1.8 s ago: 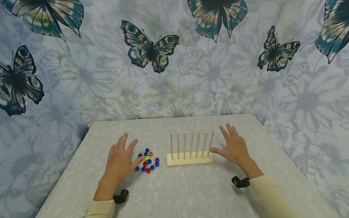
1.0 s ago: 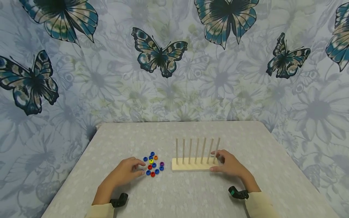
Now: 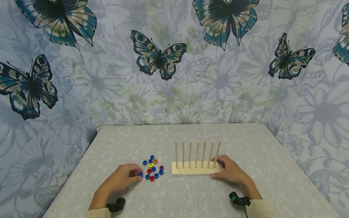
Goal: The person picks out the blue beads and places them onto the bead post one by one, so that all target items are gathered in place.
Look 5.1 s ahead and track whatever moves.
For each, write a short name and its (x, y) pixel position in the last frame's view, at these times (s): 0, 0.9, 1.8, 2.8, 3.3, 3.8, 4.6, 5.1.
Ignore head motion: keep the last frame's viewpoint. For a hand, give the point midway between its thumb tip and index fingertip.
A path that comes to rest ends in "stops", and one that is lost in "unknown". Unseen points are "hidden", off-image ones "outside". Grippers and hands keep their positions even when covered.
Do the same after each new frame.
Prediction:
blue bead: (141, 176) (161, 150) (172, 140) (176, 142) (176, 143) (176, 168) stops
left hand: (138, 176) (160, 152) (171, 141) (175, 144) (174, 145) (174, 145) (153, 139) (136, 148)

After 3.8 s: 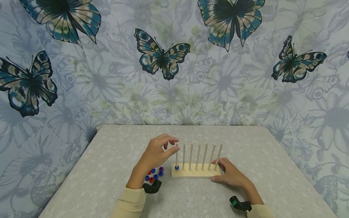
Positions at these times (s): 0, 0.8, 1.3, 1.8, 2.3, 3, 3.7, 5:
left hand: (174, 146) (154, 138) (136, 147) (137, 159) (141, 171) (141, 176) stops

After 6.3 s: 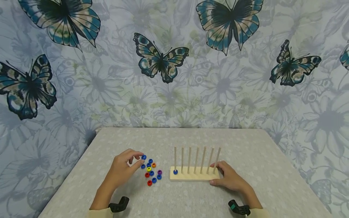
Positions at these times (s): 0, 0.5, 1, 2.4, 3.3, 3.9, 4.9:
blue bead: (144, 157) (153, 144) (160, 139) (174, 144) (176, 147) (175, 170) (175, 170)
left hand: (140, 158) (148, 145) (156, 140) (170, 144) (172, 149) (166, 146) (152, 145)

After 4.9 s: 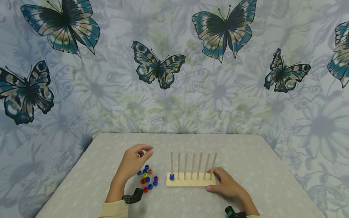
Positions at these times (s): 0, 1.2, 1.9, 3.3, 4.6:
blue bead: (140, 173) (140, 173) (140, 173) (139, 172) (146, 155)
left hand: (149, 150) (136, 162) (136, 167) (137, 171) (144, 156)

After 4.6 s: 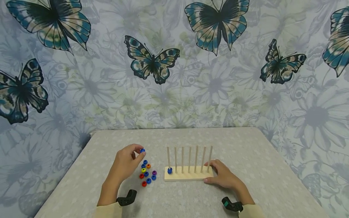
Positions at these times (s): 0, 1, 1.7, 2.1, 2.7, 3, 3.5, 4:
blue bead: (142, 151) (162, 142) (167, 144) (168, 145) (168, 147) (169, 153) (169, 168) (169, 168)
left hand: (140, 152) (159, 143) (163, 145) (164, 146) (165, 148) (163, 148) (147, 145) (143, 152)

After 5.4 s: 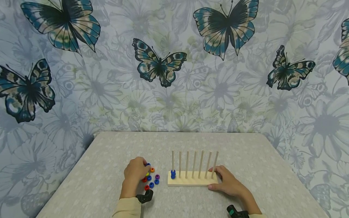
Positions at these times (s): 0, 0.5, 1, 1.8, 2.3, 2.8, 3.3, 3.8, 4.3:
blue bead: (148, 165) (148, 162) (146, 160) (146, 160) (147, 145) (155, 139) (167, 144) (171, 149) (172, 150)
left hand: (143, 166) (143, 162) (141, 161) (141, 160) (143, 147) (151, 141) (163, 145) (167, 150) (168, 151)

